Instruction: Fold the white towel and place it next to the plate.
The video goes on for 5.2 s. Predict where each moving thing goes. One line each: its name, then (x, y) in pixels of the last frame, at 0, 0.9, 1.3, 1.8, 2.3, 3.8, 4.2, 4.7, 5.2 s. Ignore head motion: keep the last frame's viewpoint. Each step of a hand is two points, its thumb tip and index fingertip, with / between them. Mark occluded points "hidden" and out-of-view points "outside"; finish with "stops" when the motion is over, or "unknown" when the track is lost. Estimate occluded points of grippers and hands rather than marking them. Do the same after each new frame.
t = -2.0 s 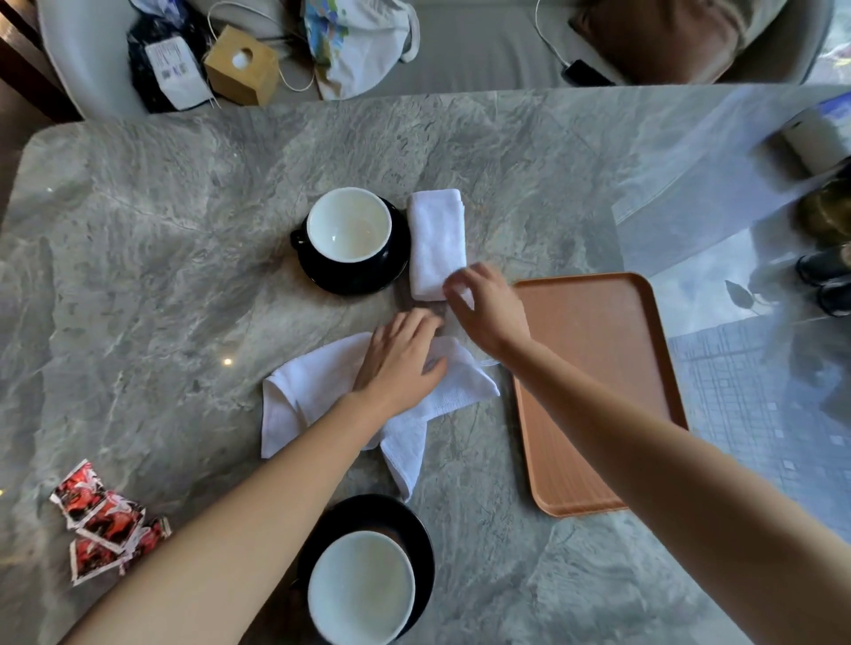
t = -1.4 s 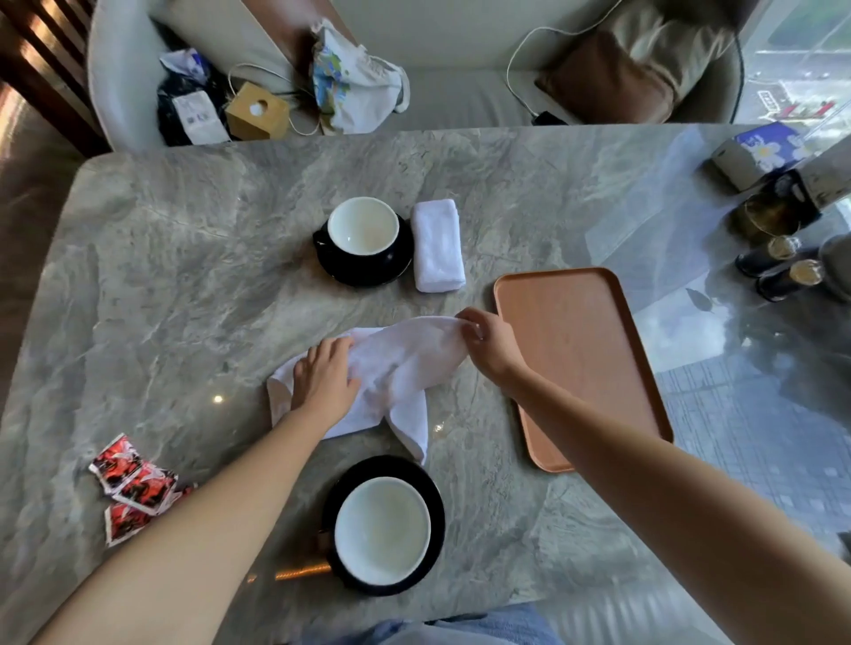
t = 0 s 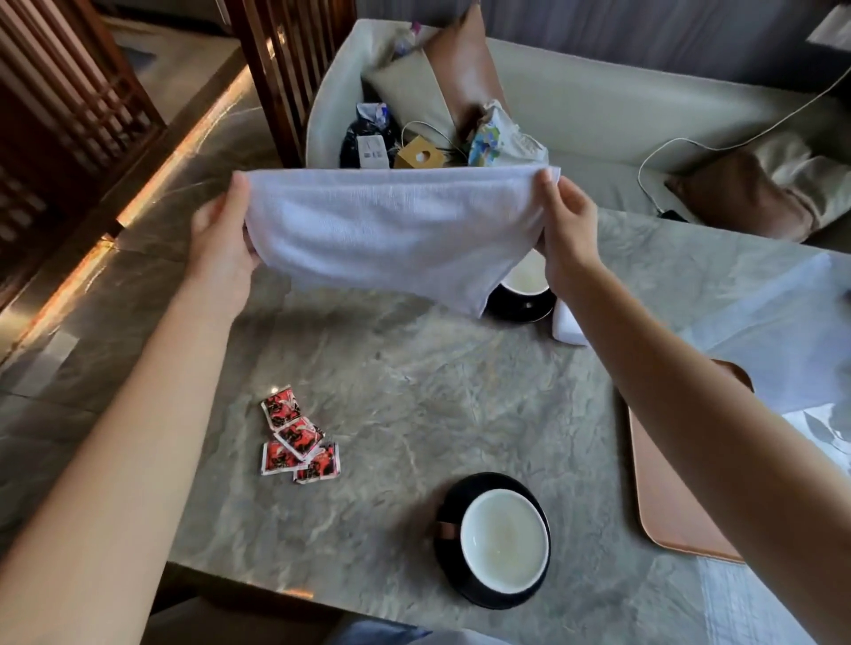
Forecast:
white towel: (396, 233) (407, 402) (409, 398) (414, 395) (406, 399) (403, 387) (399, 381) stops
left hand: (239, 169)/(232, 175) (307, 376)/(311, 380) (316, 356)/(324, 361) (355, 380)/(345, 344) (395, 405)/(376, 368) (419, 430)/(402, 396) (383, 413)/(384, 370) (394, 467)/(387, 387) (389, 479)/(386, 392)
right hand: (537, 174)/(522, 194) (499, 357)/(489, 371) (492, 349)/(485, 363) (472, 352)/(480, 329) (422, 406)/(419, 368) (413, 383)/(412, 342) (427, 406)/(421, 352) (445, 449)/(417, 385) (456, 467)/(426, 394)

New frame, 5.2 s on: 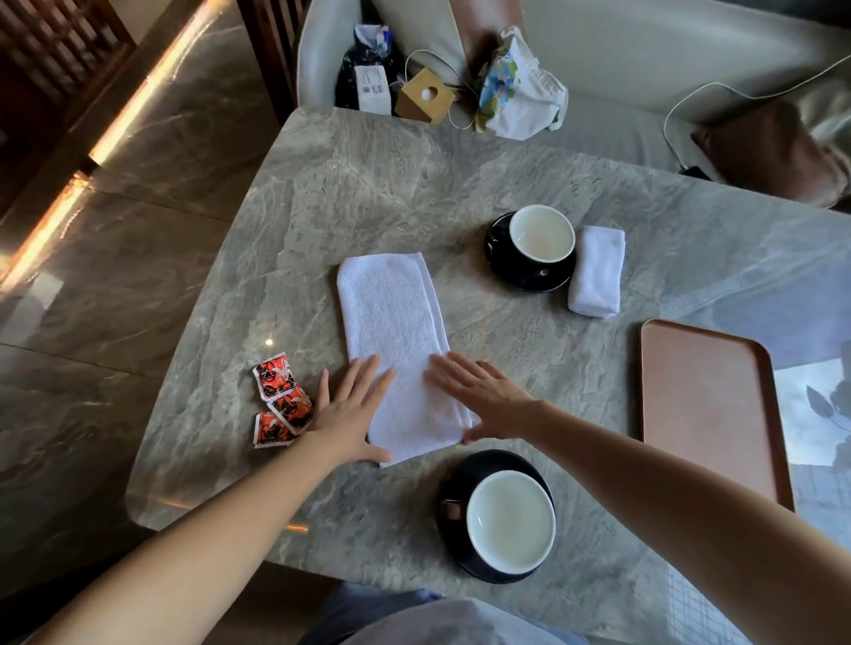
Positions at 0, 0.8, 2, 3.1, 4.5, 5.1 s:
white towel: (402, 356) (399, 348) (399, 335) (404, 390) (400, 382) (406, 380)
left hand: (392, 454)/(389, 364) (372, 475)/(386, 456) (368, 405)/(373, 404) (359, 352)/(353, 349) (411, 420)/(389, 370) (403, 441)/(397, 396)
right hand: (461, 443)/(432, 367) (468, 419)/(452, 416) (461, 393)/(453, 384) (450, 343)/(434, 338) (418, 416)/(416, 357) (437, 426)/(427, 395)

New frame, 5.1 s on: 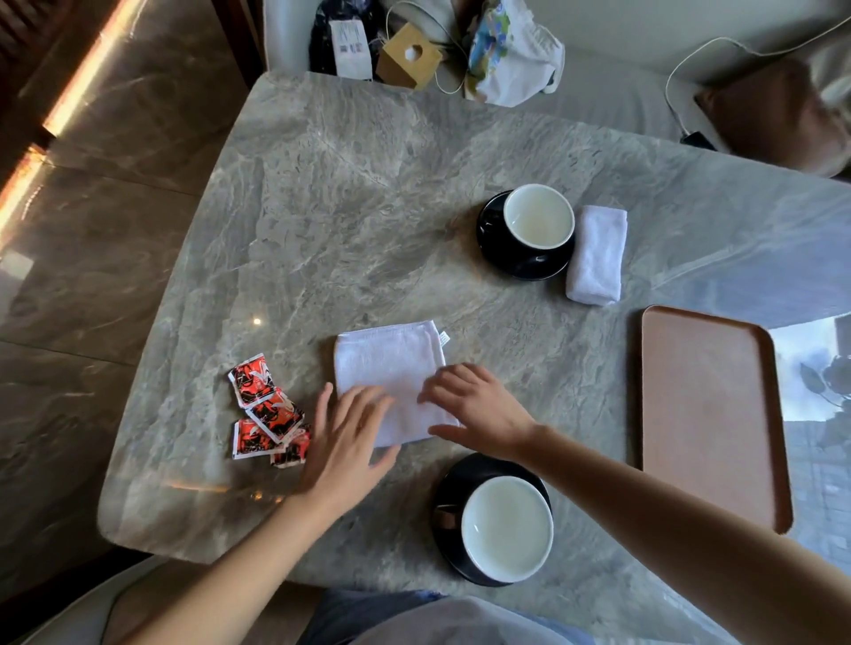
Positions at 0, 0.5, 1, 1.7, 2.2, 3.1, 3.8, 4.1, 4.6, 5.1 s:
white towel: (395, 380) (391, 378) (391, 369) (395, 386) (395, 385) (395, 385) (401, 395) stops
left hand: (393, 445)/(386, 399) (373, 457)/(371, 416) (347, 413)/(358, 398) (346, 379)/(338, 389) (349, 373)/(336, 379) (352, 379)/(355, 353) (368, 429)/(359, 406) (364, 416)/(349, 410) (359, 391)/(346, 381) (351, 386)/(344, 348)
right hand: (428, 430)/(418, 397) (453, 408)/(438, 399) (449, 406)/(437, 388) (447, 368)/(441, 355) (443, 368)/(427, 351) (444, 366)/(433, 329) (441, 410)/(438, 379) (444, 404)/(445, 385) (445, 384)/(433, 352) (447, 381)/(441, 345)

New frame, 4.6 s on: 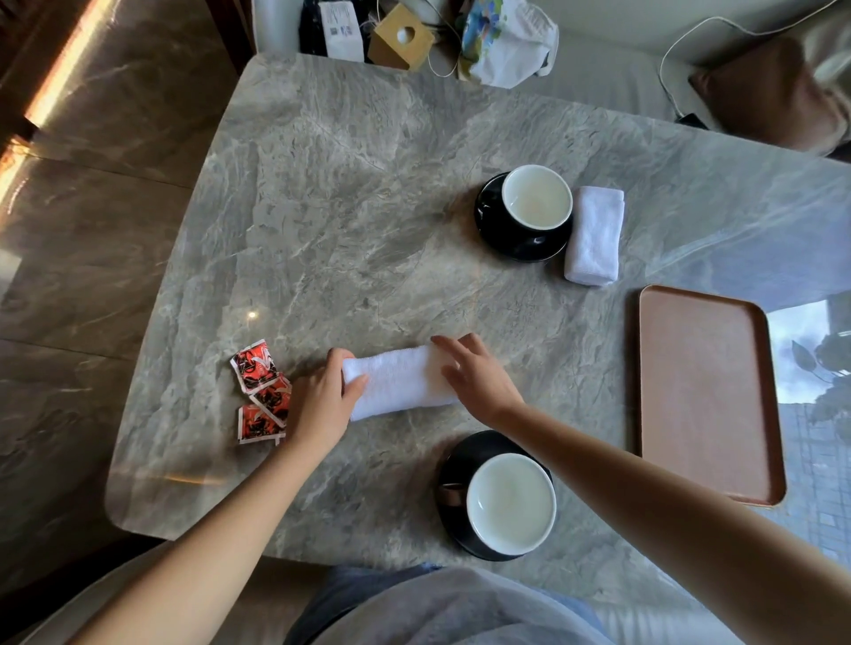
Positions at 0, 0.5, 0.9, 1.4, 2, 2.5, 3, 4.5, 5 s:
white towel: (400, 379) (398, 378) (403, 381) (399, 383) (401, 377) (505, 335) (609, 454) (583, 529) (583, 529)
left hand: (361, 375)/(349, 365) (354, 369)/(346, 331) (382, 414)/(375, 363) (391, 409)/(377, 372) (404, 374)/(419, 379) (489, 317)/(504, 321) (601, 410)/(596, 400) (587, 441)/(588, 380) (441, 397)/(413, 333)
right hand: (447, 366)/(434, 335) (449, 363)/(442, 328) (438, 394)/(428, 345) (426, 360)/(422, 317) (418, 375)/(399, 360) (519, 346)/(531, 318) (609, 475)/(608, 479) (601, 459)/(622, 412) (469, 403)/(482, 343)

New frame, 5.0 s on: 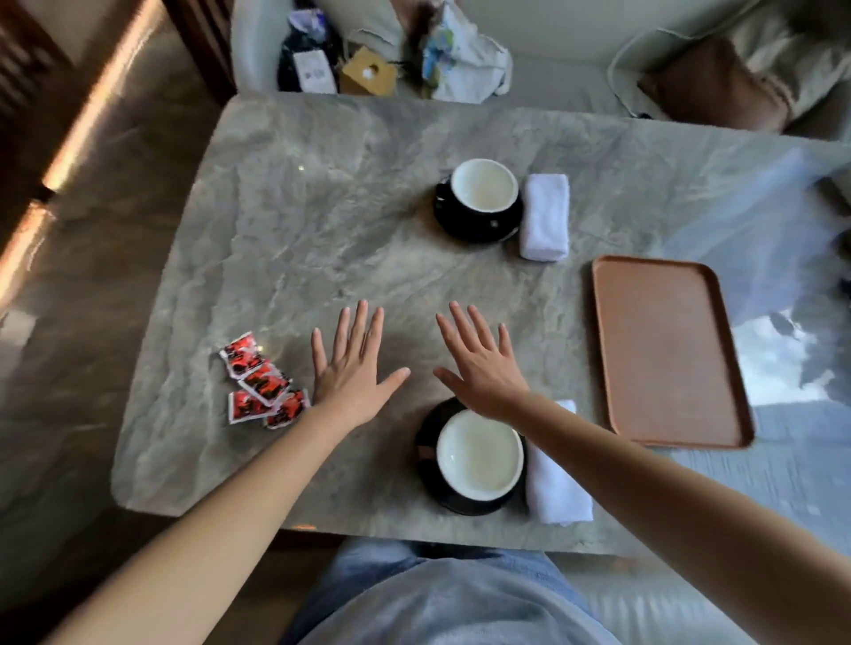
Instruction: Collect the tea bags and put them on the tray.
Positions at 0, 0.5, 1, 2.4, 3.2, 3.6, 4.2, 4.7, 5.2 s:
red and black tea bag: (242, 355) (242, 355) (242, 355) (242, 355) (242, 355) (242, 355) (252, 350) (204, 415) (234, 423)
red and black tea bag: (265, 383) (265, 383) (265, 383) (278, 397) (238, 435) (239, 446) (217, 448) (238, 440) hidden
red and black tea bag: (247, 406) (252, 414) (257, 422) (217, 445) hidden hidden hidden hidden hidden
red and black tea bag: (287, 408) (287, 408) (292, 410) (218, 437) hidden hidden hidden hidden hidden
left hand: (406, 362)/(374, 305) (270, 391)/(217, 354) (263, 423)/(234, 401) (220, 428)/(229, 423) (218, 416)/(259, 417) (244, 449)/(252, 426) (203, 436)/(231, 420) (190, 402)/(249, 401) (201, 400)/(257, 395)
right hand: (433, 367)/(441, 312) (292, 406)/(287, 346) (302, 414)/(293, 379) (284, 401)/(276, 373) (233, 407)/(213, 427) (212, 414)/(196, 403) (256, 356)/(251, 343) (216, 422)/(194, 407) (233, 468)/(202, 368)

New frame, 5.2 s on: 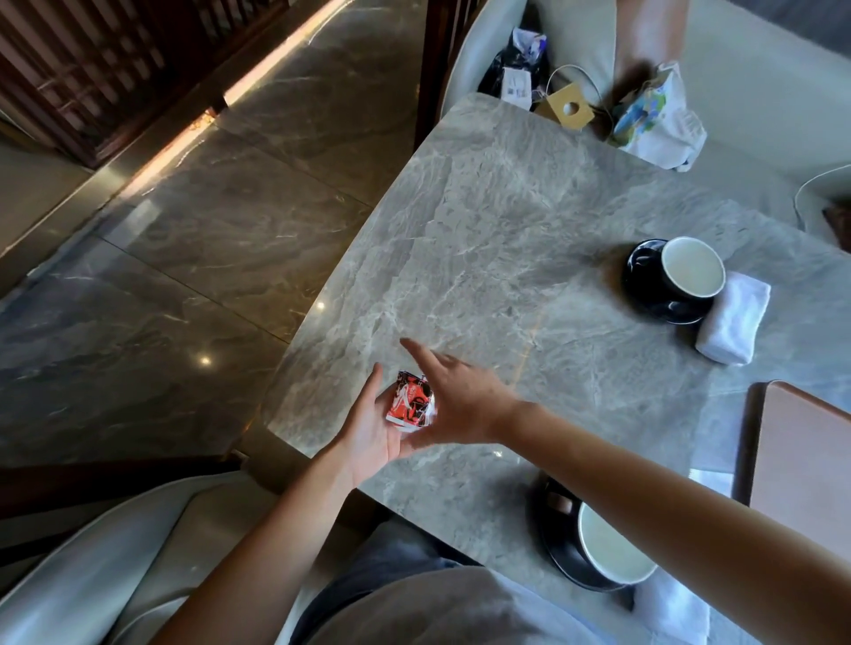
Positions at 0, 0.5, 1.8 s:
red and black tea bag: (411, 399) (466, 404) outside
left hand: (385, 365)/(429, 380) (473, 389)/(492, 395) (850, 476)/(810, 471)
right hand: (402, 442)/(403, 337) (440, 423)/(451, 336) (826, 481)/(807, 466)

